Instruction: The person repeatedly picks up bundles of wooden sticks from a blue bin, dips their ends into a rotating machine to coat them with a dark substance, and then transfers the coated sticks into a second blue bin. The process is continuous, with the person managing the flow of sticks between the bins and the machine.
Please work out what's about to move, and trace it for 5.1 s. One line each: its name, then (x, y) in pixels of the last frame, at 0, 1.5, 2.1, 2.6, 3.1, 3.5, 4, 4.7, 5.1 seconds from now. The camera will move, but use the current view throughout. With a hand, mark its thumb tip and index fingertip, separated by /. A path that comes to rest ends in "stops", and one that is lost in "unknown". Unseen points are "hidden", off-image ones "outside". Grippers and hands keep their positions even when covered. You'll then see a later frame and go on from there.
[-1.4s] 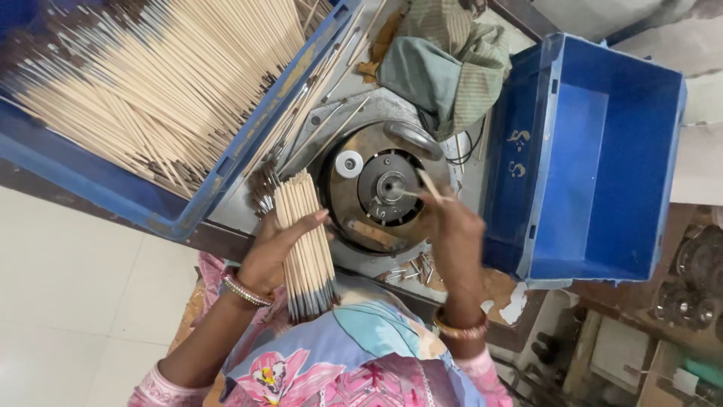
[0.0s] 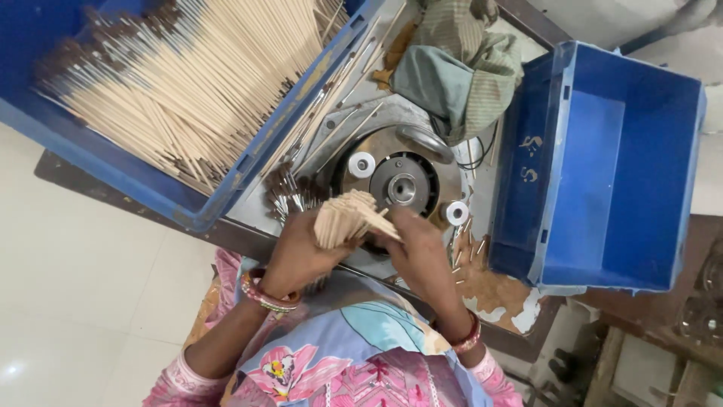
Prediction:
large bundle of wooden brush sticks: (338, 226) (307, 246) (297, 248) (314, 230) (333, 210) (349, 193) (355, 193) (333, 206) (345, 207)
small bundle of wooden brush sticks: (380, 223) (452, 194) (403, 182) (184, 285) (217, 226) (458, 120) (400, 177) (439, 163) (429, 143)
left hand: (357, 244)/(354, 215) (336, 245)/(329, 213) (314, 233)/(312, 215) unknown
right hand: (386, 237)/(387, 219) (425, 196)/(411, 197) (413, 192)/(412, 178) (220, 301)/(197, 282) (256, 235)/(226, 218) (485, 147)/(483, 129) (427, 193)/(425, 181) (430, 180)/(427, 168) (452, 173)/(454, 155)

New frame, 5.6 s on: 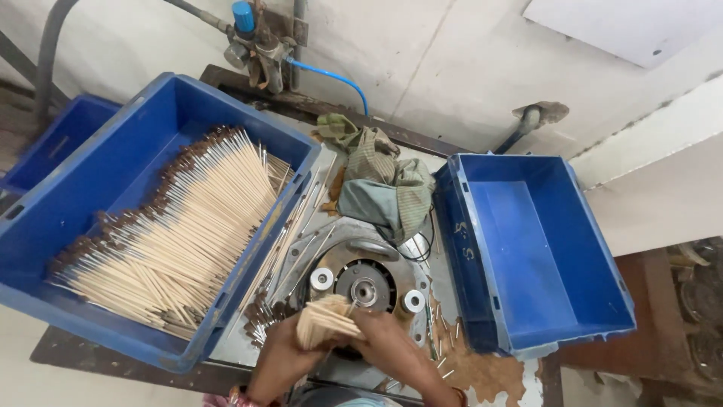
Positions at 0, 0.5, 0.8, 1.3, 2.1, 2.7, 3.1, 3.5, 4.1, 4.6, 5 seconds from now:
large bundle of wooden brush sticks: (317, 328) (282, 353) (315, 326) (282, 351) (277, 349) (288, 344) (301, 331) (287, 342) (295, 332) (285, 344) (293, 336)
small bundle of wooden brush sticks: (338, 322) (358, 282) (336, 318) (360, 284) (357, 286) (354, 288) (339, 312) (354, 287) (388, 286) (361, 295) (355, 286)
left hand: (331, 346)/(324, 322) (298, 344)/(285, 334) (330, 344)/(322, 320) (300, 344)/(288, 332) (293, 346)/(286, 335) (305, 336)/(295, 332) (322, 350)/(313, 320) (302, 333)/(296, 328) (320, 335)/(308, 319) (308, 353)/(300, 331) (311, 333)/(300, 326)
right hand: (359, 330)/(356, 318) (374, 296)/(369, 281) (358, 325)/(355, 315) (373, 298)/(369, 287) (373, 301)/(368, 283) (377, 303)/(374, 285) (348, 320)/(349, 311) (378, 302)/(372, 279) (371, 310)/(370, 298) (361, 312)/(357, 299) (376, 301)/(374, 283)

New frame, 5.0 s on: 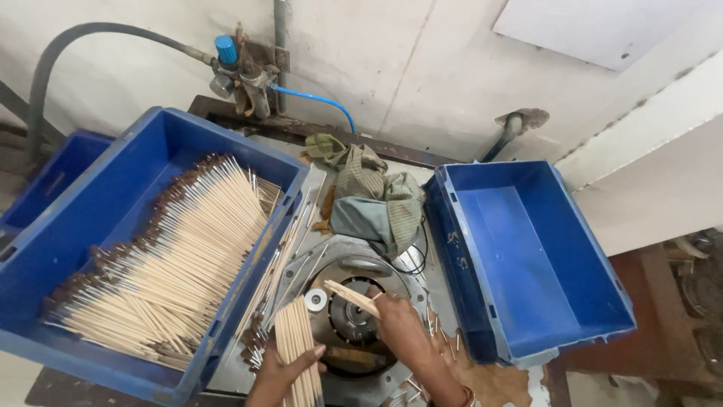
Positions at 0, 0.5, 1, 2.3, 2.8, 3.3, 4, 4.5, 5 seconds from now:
large bundle of wooden brush sticks: (298, 353) (306, 345) (289, 367) (300, 352) (298, 368) (290, 375) (304, 369) (307, 356) (294, 374)
small bundle of wooden brush sticks: (355, 298) (340, 333) (355, 303) (395, 297) (369, 308) (356, 308) (363, 304) (341, 340) (360, 307)
left hand: (316, 349)/(306, 342) (328, 367)/(322, 338) (303, 365)/(300, 356) (326, 356)/(316, 346) (318, 371)/(304, 352) (307, 366)/(300, 358) (322, 358)/(315, 349) (331, 374)/(324, 349) (307, 367)/(296, 355)
right hand: (377, 312)/(374, 295) (353, 345)/(349, 326) (375, 315)/(370, 298) (371, 321)/(373, 307) (365, 324)/(361, 309) (378, 321)/(374, 300) (385, 316)/(382, 300) (349, 346)/(352, 332) (378, 319)/(374, 298)

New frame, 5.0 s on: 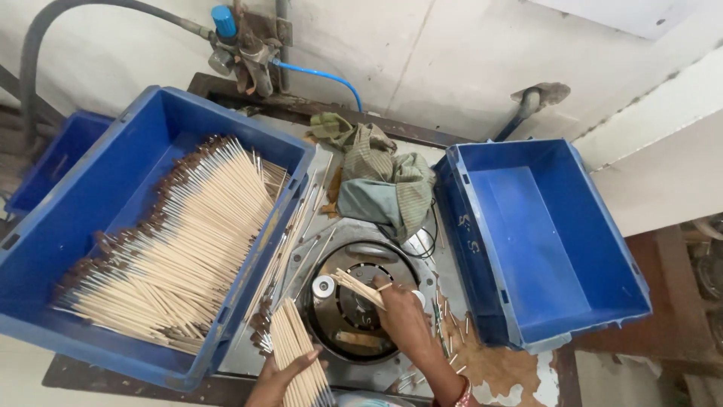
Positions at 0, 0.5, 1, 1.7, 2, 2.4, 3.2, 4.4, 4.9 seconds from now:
large bundle of wooden brush sticks: (297, 355) (304, 333) (295, 347) (294, 352) (315, 335) (293, 351) (290, 347) (317, 335) (296, 355)
small bundle of wooden brush sticks: (361, 288) (397, 287) (368, 295) (362, 290) (344, 328) (359, 293) (362, 290) (346, 331) (363, 295)
left hand: (309, 348)/(298, 336) (328, 339)/(321, 325) (316, 351)/(308, 333) (311, 353)/(300, 339) (332, 357)/(328, 331) (308, 349)/(304, 341) (311, 352)/(303, 337) (335, 357)/(332, 329) (311, 350)/(307, 340)
right hand: (381, 301)/(376, 280) (375, 313)/(378, 298) (369, 310)/(369, 293) (379, 304)/(377, 289) (346, 335)/(352, 321) (381, 302)/(376, 283) (381, 299)/(379, 288) (357, 334)/(359, 320) (381, 302)/(377, 284)

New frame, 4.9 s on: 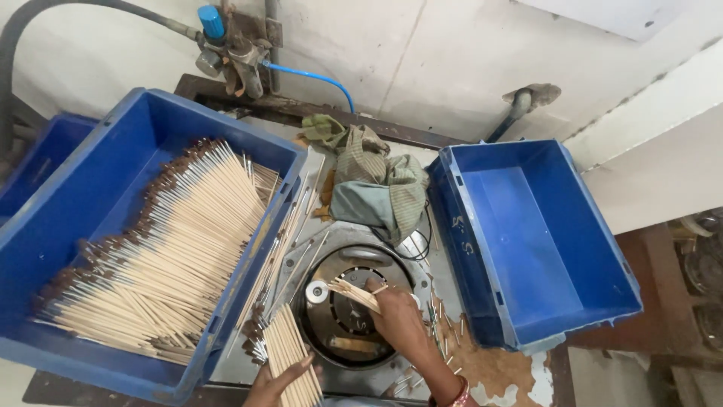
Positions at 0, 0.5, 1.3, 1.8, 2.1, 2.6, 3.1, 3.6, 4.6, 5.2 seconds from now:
large bundle of wooden brush sticks: (290, 357) (292, 342) (304, 344) (295, 351) (303, 344) (298, 351) (300, 354) (313, 338) (298, 346) (308, 344)
small bundle of wooden brush sticks: (357, 295) (400, 289) (400, 293) (366, 296) (402, 292) (365, 293) (356, 301) (342, 339) (406, 292) (342, 328)
left hand: (305, 351)/(301, 341) (316, 346)/(312, 338) (325, 351)/(320, 334) (316, 360)/(309, 344) (324, 352)/(320, 337) (319, 351)/(306, 339) (315, 346)/(309, 339) (331, 362)/(324, 339) (319, 345)/(312, 340) (332, 363)/(325, 339)
right hand: (375, 302)/(370, 283) (374, 308)/(375, 289) (375, 319)/(374, 306) (357, 312)/(359, 292) (376, 316)/(375, 303) (367, 310)/(367, 288) (382, 308)/(374, 284) (351, 340)/(351, 322) (377, 311)/(378, 290) (346, 334)/(348, 316)

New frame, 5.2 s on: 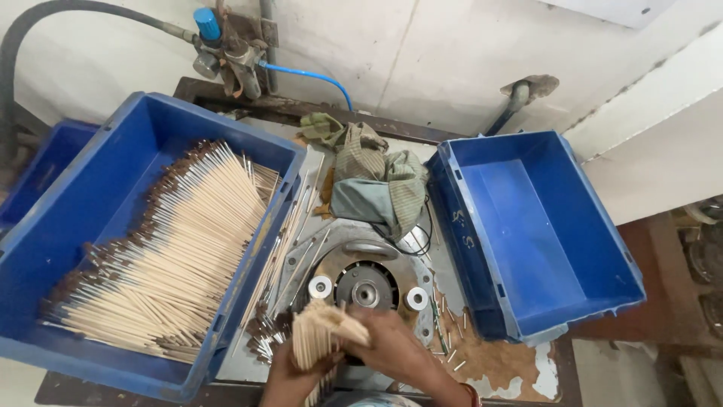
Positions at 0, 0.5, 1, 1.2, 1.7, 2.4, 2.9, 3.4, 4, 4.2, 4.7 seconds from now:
large bundle of wooden brush sticks: (311, 343) (309, 359) (313, 363) (310, 360) (314, 363) (261, 349) (58, 266) (126, 224) (134, 225) (86, 216) (70, 226)
small bundle of wooden brush sticks: (343, 324) (362, 290) (383, 314) (380, 312) (377, 317) (485, 223) (476, 225) (467, 227) stops
left hand: (335, 361)/(328, 337) (325, 351)/(318, 342) (332, 358)/(330, 348) (331, 360)/(331, 348) (341, 371)/(333, 351) (288, 339)/(278, 327) (57, 258)/(62, 236) (121, 224)/(133, 195) (149, 240)/(142, 224) (125, 221)/(81, 177) (72, 205)/(64, 205)
right hand: (348, 331)/(349, 313) (384, 301)/(379, 279) (361, 324)/(366, 327) (357, 321)/(364, 323) (355, 325)/(361, 329) (469, 241)/(477, 233) unknown

